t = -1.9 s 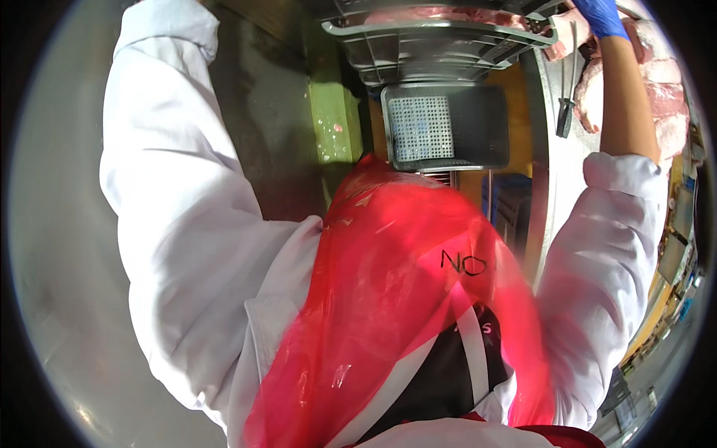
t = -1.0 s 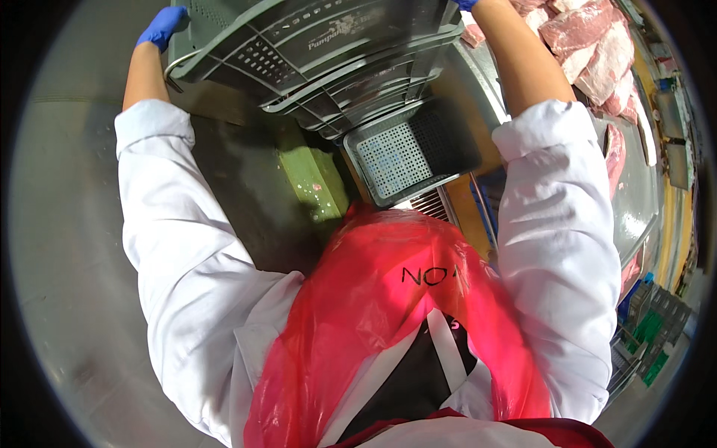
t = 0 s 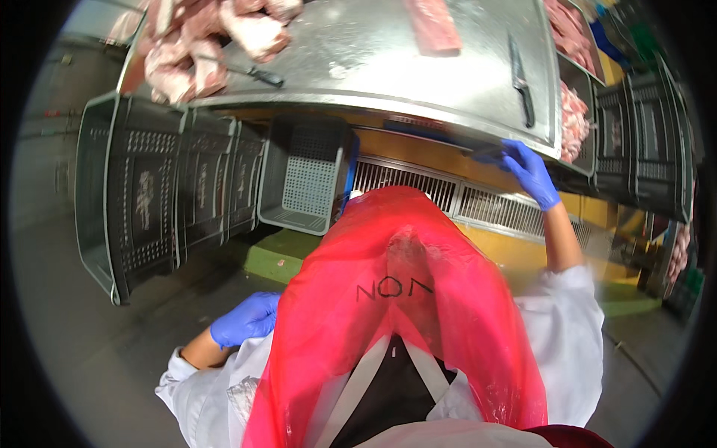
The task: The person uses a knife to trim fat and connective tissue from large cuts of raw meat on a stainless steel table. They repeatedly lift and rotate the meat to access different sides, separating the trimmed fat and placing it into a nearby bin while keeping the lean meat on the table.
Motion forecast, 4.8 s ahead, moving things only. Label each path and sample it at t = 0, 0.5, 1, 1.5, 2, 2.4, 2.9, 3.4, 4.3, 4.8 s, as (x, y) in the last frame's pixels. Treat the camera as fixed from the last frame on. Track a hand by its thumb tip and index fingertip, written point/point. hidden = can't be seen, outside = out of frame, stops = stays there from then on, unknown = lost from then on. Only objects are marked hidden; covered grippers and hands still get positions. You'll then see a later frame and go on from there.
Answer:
large black-handled knife: (521, 81) (521, 81) (518, 80) (514, 89) (526, 105) (549, 128) (543, 86) (540, 90) (520, 78) (565, 109)
long pork loin: (434, 22) (434, 22) (434, 22) (434, 22) (420, 5) (417, 17) (463, 37) (472, 40) (470, 39) (482, 40)
left hand: (292, 325)/(306, 309) (416, 347)/(436, 326) (454, 312)/(476, 300) outside/(385, 9) (428, 18)/outside (400, 25)/(407, 27) (437, 46)/(446, 20) (476, 61)/(462, 35) (458, 34)/(455, 32) (468, 31)/(466, 29)
right hand: (502, 159)/(500, 145) (539, 186)/(540, 174) (519, 115)/(527, 103) (515, 118)/(525, 107) (521, 130)/(527, 124) (543, 147)/(547, 139) (538, 103)/(540, 94) (535, 93)/(534, 93) (523, 85)/(528, 72) (561, 116)/(572, 96)

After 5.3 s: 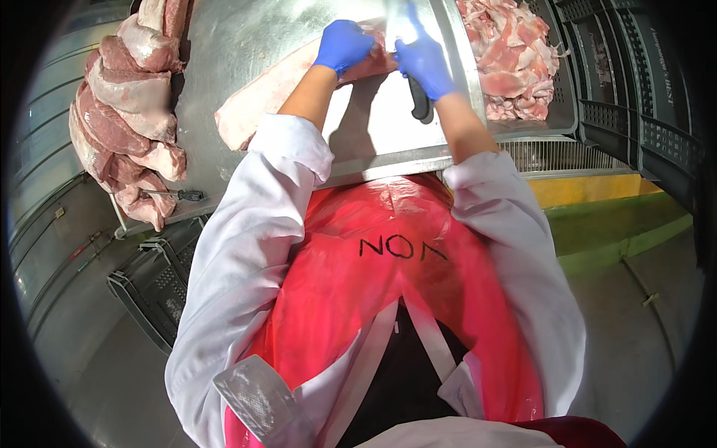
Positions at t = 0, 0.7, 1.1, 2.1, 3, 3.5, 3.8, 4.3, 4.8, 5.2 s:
large black-handled knife: (403, 39) (384, 68) (368, 67) (372, 78) (318, 78) (305, 132) (293, 141) (279, 125) (255, 135) (240, 131)
long pork loin: (308, 74) (319, 71) (319, 66) (318, 77) (322, 69) (318, 75) (320, 72) (324, 66) (329, 55) (331, 50)
wide sheet of pork fat: hidden hidden hidden hidden hidden hidden hidden hidden (236, 101) (237, 86)
left hand: (374, 40)/(361, 41) (347, 23)/(344, 29) outside/(335, 6) (319, 45)/(318, 41) (273, 12)/(274, 8) (217, 13)/(217, 12) unknown
right hand: (398, 44)/(411, 10) (387, 89)/(384, 52) (378, 85)/(369, 50) (376, 80)/(360, 52) (323, 92)/(307, 62) (308, 138)/(294, 101) (288, 141)/(279, 107) (279, 128)/(258, 102) (252, 141)/(243, 110) (242, 140)/(230, 114)

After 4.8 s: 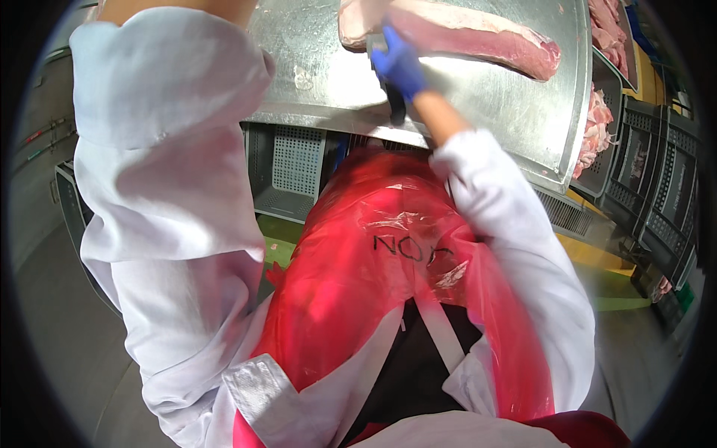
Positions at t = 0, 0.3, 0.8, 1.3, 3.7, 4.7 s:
large black-handled knife: (381, 56) (366, 41) (468, 65) (563, 129) outside (399, 48)
long pork loin: (450, 34) (452, 31) (530, 6) stops
wide sheet of pork fat: (364, 11) outside outside (424, 91) hidden hidden
pink strip of meat trimming: hidden hidden hidden hidden outside (373, 14)
left hand: (182, 142)/(182, 138) (160, 143)/(159, 139) unknown
right hand: (375, 59)/(384, 24) (361, 52)/(368, 17) (461, 84)/(464, 66) (553, 139)/(563, 122) outside (436, 77)/(425, 53)

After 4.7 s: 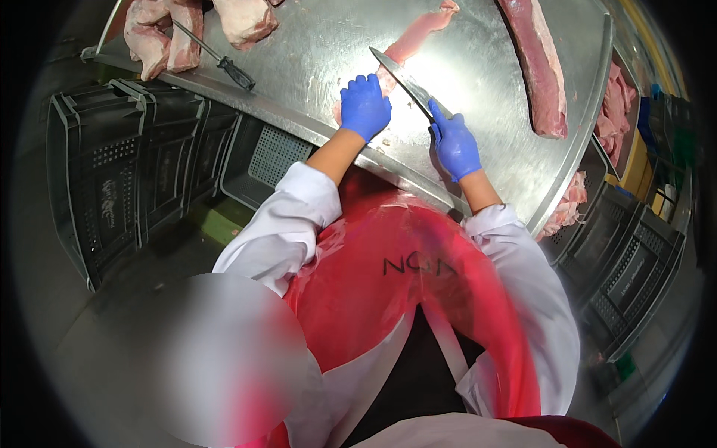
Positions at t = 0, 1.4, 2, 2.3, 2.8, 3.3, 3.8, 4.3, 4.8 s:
large black-handled knife: (412, 92) (424, 69) (520, 99) (499, 135) (493, 180) (559, 213) (546, 149) (524, 91) (523, 84)
long pork loin: (538, 62) (538, 62) (538, 62) (538, 62) (538, 62) (538, 62) (532, 56) (474, 59) (463, 53)
pink strip of meat trimming: (401, 50) (422, 94) (388, 110) (385, 120) (621, 250) hidden hidden hidden hidden
small sinewy meat scrap: hidden hidden (512, 58) (497, 92) (491, 153) (508, 180) (283, 110) (259, 149) (262, 143)
left hand: (378, 95)/(371, 84) (405, 123)/(407, 112) (368, 126)/(366, 122) (374, 133)/(381, 125) (613, 195)/(632, 187) (485, 155)/(487, 155) (270, 124)/(267, 126) (245, 115)/(235, 101) (394, 16)/(386, 8)
right hand: (436, 129)/(434, 104) (444, 100)/(442, 81) (520, 124)/(525, 107) (504, 157)/(508, 139) (505, 199)/(491, 183) (562, 233)/(547, 221) (547, 45)/(551, 35) (511, 96)/(508, 88) (507, 98)/(508, 92)

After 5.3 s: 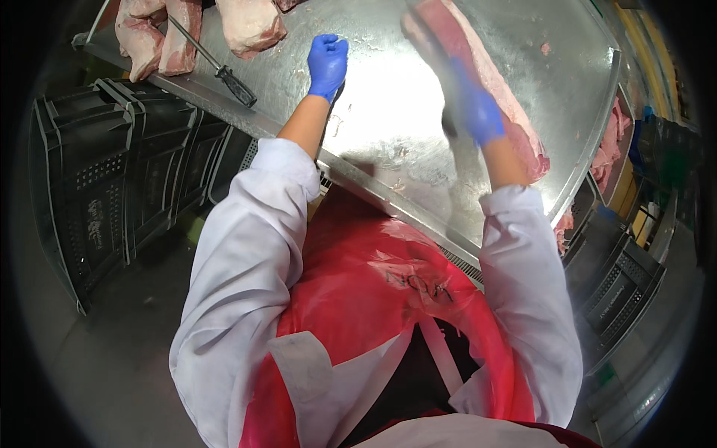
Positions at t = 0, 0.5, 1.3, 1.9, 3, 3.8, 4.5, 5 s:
large black-handled knife: (446, 73) (458, 63) (390, 54) (535, 153) (518, 172) (520, 145) (501, 152) (489, 152)
long pork loin: (484, 84) (476, 84) (470, 93) (456, 91) (464, 116) (464, 116) (475, 118) (488, 126)
left hand: (346, 42)/(337, 40) (413, 56)/(411, 60) (401, 67)/(403, 74) (252, 122)/(240, 116) (429, 92)/(429, 71) (512, 107)/(500, 104) (520, 91)/(510, 88) (535, 83)/(532, 88)
right hand: (459, 93)/(456, 60) (466, 96)/(476, 63) (400, 84)/(405, 54) (522, 157)/(549, 154) (510, 183)/(527, 167) (518, 162)/(525, 136) (498, 166)/(508, 136) (488, 172)/(495, 139)

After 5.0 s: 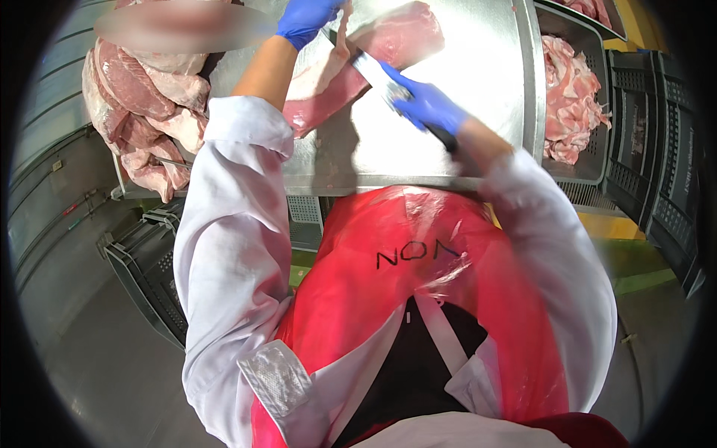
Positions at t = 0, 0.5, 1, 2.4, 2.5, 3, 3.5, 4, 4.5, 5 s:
large black-handled knife: (383, 84) (354, 93) (344, 116) (266, 138) (294, 176) (479, 57) (477, 66) (421, 45) (413, 61) (400, 51)
long pork loin: (356, 67) (343, 75) (329, 85) (335, 76) (336, 75) (340, 73) (381, 72) (365, 81) (359, 87) (355, 88)
thin strip of pork fat: (343, 31) (320, 44) (292, 68) hidden hidden hidden hidden hidden hidden hidden
left hand: outside/(347, 4) outside outside unknown
right hand: (396, 103)/(384, 68) (357, 104)/(352, 71) (352, 131)/(344, 94) (272, 151)/(266, 117) (257, 159)/(253, 130) (467, 65)/(485, 39) (468, 85)/(491, 58) (419, 54)/(435, 25) (409, 65)/(421, 29) (398, 57)/(397, 39)

